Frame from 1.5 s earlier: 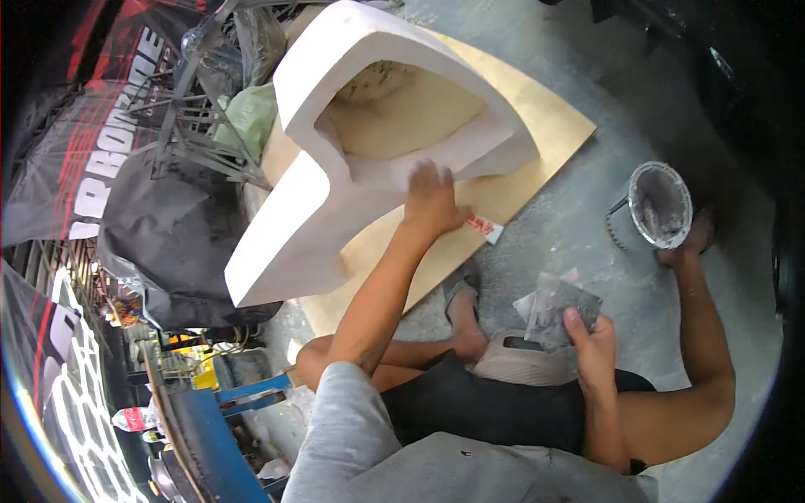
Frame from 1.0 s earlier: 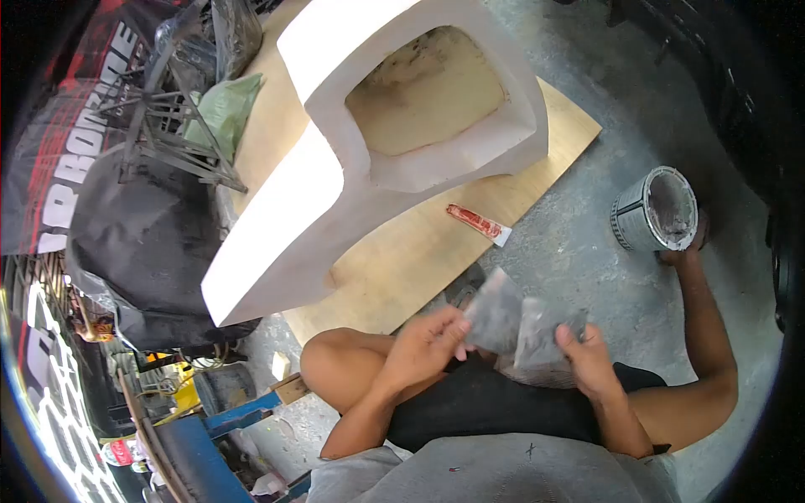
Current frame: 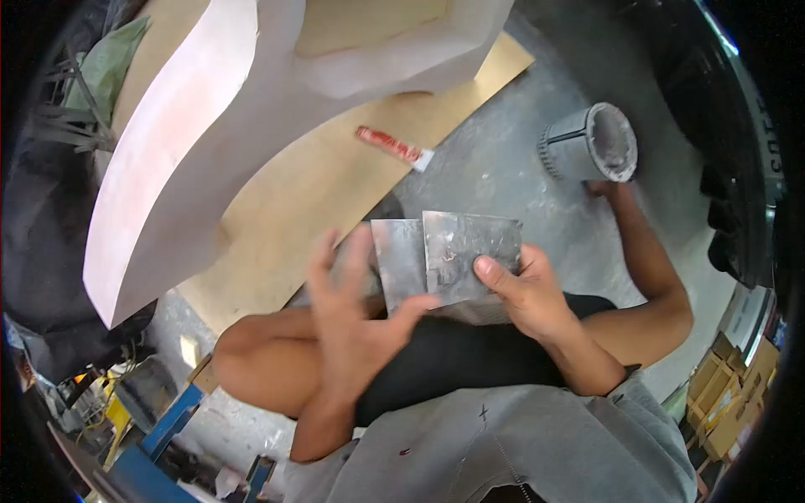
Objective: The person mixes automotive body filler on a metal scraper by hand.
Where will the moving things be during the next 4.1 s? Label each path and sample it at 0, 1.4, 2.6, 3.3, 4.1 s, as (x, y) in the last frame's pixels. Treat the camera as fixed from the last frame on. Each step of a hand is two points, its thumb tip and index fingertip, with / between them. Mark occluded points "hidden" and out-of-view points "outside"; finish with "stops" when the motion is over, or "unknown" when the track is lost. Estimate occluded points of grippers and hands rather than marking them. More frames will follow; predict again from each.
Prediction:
metal scraper with a pink-stained corner: (402, 260) (395, 242) (356, 284) (346, 287) (359, 296)
gray metal scraper: (470, 254) (511, 232) (408, 312) (443, 270) (418, 321)
left hand: (403, 285)/(362, 245) (372, 252)/(386, 237) (390, 302)/(391, 235) (281, 274)/(356, 220) (358, 294)/(352, 256)
right hand: (480, 258)/(466, 255) (523, 239)/(522, 245) (413, 314)/(429, 277) (454, 286)/(468, 259) (425, 349)/(408, 329)

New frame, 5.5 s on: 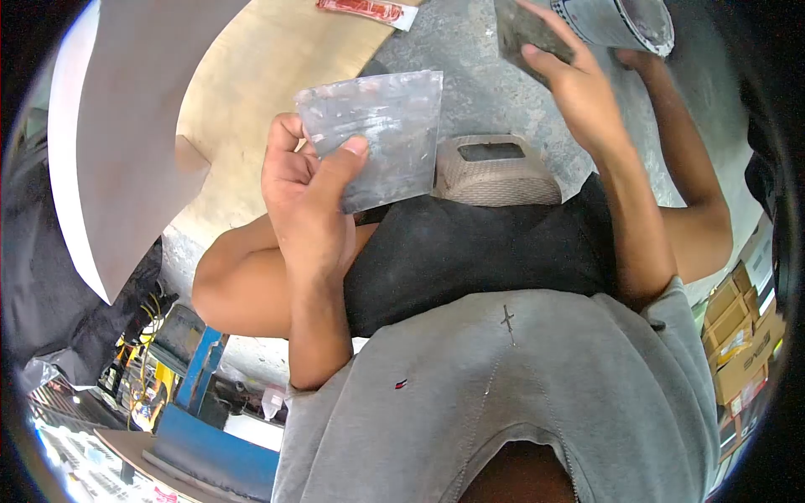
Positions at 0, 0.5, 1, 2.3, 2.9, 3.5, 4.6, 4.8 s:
metal scraper with a pink-stained corner: (374, 138) (428, 126) (380, 123) (406, 125) (350, 124) (493, 140) (585, 118) (601, 92)
gray metal scraper: (531, 38) (467, 119) (428, 161) (483, 199) (512, 162) (497, 147) (588, 123) (605, 100)
left hand: (358, 142)/(329, 128) (425, 150)/(416, 118) (379, 144)/(369, 99) (428, 149)/(418, 167) (359, 133)/(311, 80) (492, 134)/(471, 118) (506, 89)/(493, 89) (440, 54)/(412, 61)
right hand: (523, 56)/(511, 11) (469, 177)/(428, 68) (451, 189)/(393, 127) (501, 180)/(469, 108) (540, 171)/(521, 92) (542, 174)/(526, 157) (616, 153)/(613, 161) (634, 125)/(615, 142)

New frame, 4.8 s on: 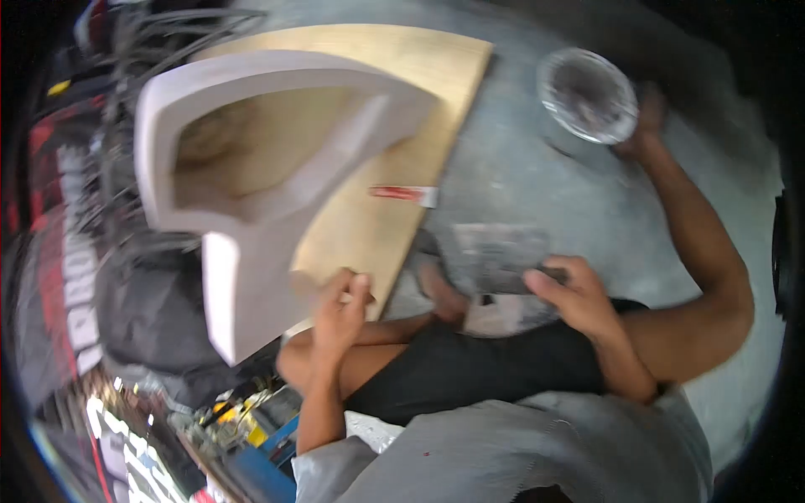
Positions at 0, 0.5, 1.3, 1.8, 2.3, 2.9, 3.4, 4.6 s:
metal scraper with a pink-stained corner: (501, 255) (475, 300) (418, 277) (418, 254) (450, 277) hidden hidden (346, 309)
gray metal scraper: (506, 260) (476, 303) (416, 281) (364, 308) (429, 297) (459, 312) hidden (336, 318)
open can of body filler: (586, 103) (586, 103) (586, 103) (586, 103) (586, 103) (588, 106) (564, 165) (528, 210)
left hand: (377, 277)/(374, 277) (463, 295)/(443, 294) (376, 290)/(382, 283) (338, 310)/(356, 284) (423, 300)/(425, 293) (451, 314)/(452, 309) (426, 328)/(430, 318) (328, 336)/(329, 324)
right hand: (528, 273)/(535, 286) (499, 313)/(511, 313) (419, 305)/(426, 304) (428, 243)/(427, 228) (525, 199)/(530, 184) (564, 134)/(572, 124) (553, 216)/(558, 209) (541, 212)/(543, 204)

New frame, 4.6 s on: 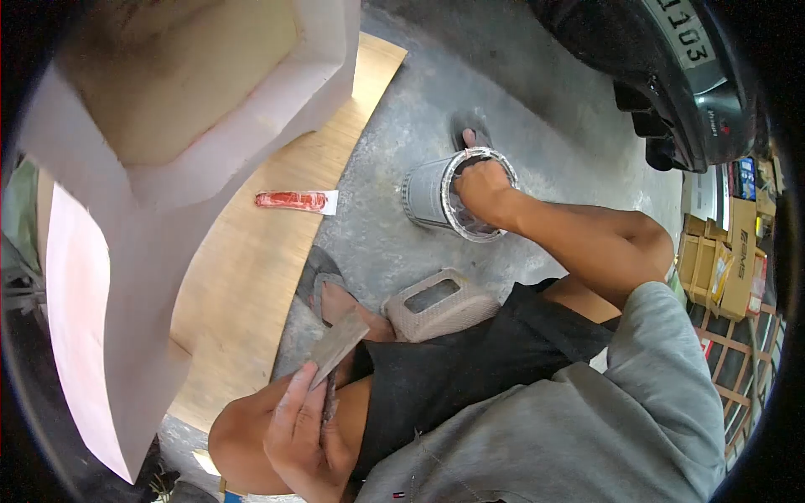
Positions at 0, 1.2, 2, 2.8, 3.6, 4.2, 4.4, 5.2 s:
metal scraper with a pink-stained corner: (340, 343) (305, 335) (363, 296) (278, 300) (458, 143) (480, 134) (481, 134) (402, 169)
gray metal scraper: (327, 365) (296, 360) (348, 316) (300, 366) (464, 189) (481, 189) (482, 197) (414, 231)
filler-coated wooden stick: hidden hidden hidden (508, 199) (563, 198) (550, 197) (554, 198) (506, 226)
left hand: (323, 398)/(320, 378) (298, 383)/(289, 368) (339, 347)/(337, 328) (279, 379)/(267, 360) (450, 185)/(443, 171) (465, 178)/(464, 169) (464, 188)/(464, 173) (386, 225)/(381, 205)
right hand: (475, 200)/(471, 195) (478, 185)/(475, 185) (472, 203)/(471, 196) (550, 200)/(544, 196) (600, 196)/(585, 193) (587, 197)/(582, 183) (593, 198)/(592, 183) (569, 217)/(569, 208)

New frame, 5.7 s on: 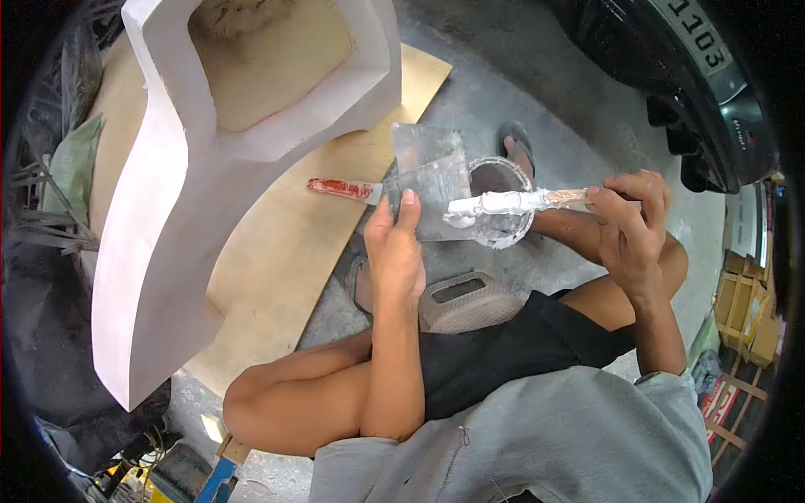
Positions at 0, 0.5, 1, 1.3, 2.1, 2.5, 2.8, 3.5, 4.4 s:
metal scraper with a pink-stained corner: (428, 147) (451, 161) (443, 173) (377, 157) (368, 165) (381, 158) (430, 138) (516, 124) (455, 120)
gray metal scraper: (430, 199) (448, 211) (432, 203) (392, 194) (381, 202) (396, 195) (436, 183) (514, 172) (460, 167)
filler-coated wooden stick: (526, 201) (536, 200) (533, 191) (506, 196) (528, 199) (540, 201) (559, 211) (558, 197) (549, 200)
left hand: (410, 191)/(416, 178) (424, 200)/(426, 185) (407, 193)/(405, 179) (364, 193)/(362, 183) (355, 205)/(355, 196) (371, 196)/(370, 188) (416, 177)/(414, 167) (501, 155)/(498, 151) (449, 162)/(443, 150)
right hand: (596, 207)/(592, 193) (592, 220)/(594, 218) (589, 207)/(591, 195) (532, 201)/(528, 188) (499, 208)/(497, 204) (575, 201)/(570, 195) (614, 218)/(606, 213) (613, 201)/(609, 187) (591, 206)/(587, 194)

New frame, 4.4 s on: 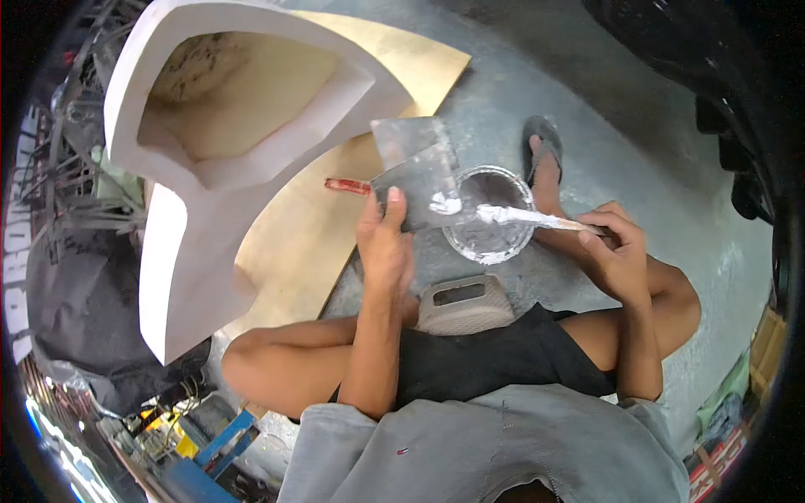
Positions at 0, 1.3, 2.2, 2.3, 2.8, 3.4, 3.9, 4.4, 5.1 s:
metal scraper with a pink-stained corner: (413, 141) (432, 139) (419, 143) (396, 139) (359, 147) (516, 122) (649, 165) (642, 162) (636, 189)
gray metal scraper: (418, 191) (430, 200) (420, 211) (400, 203) (361, 213) (354, 218) (447, 221) (447, 211) (447, 207)
filler-coated wooden stick: (541, 220) (526, 224) (515, 209) (537, 201) (498, 210) (455, 220) hidden hidden hidden
left hand: (399, 189)/(404, 172) (402, 192)/(413, 177) (389, 201)/(403, 184) (377, 196)/(391, 178) (335, 207)/(343, 188) (323, 216)/(333, 199) (420, 209)/(414, 210) (428, 194)/(416, 189) (359, 176)/(356, 190)
right hand: (582, 236)/(580, 221) (598, 248)/(590, 243) (582, 216)/(581, 239) (608, 218)/(614, 225) (489, 216)/(475, 189) (551, 130)/(548, 143) (671, 183)/(665, 176) (669, 184)/(661, 176) (669, 199)/(661, 187)

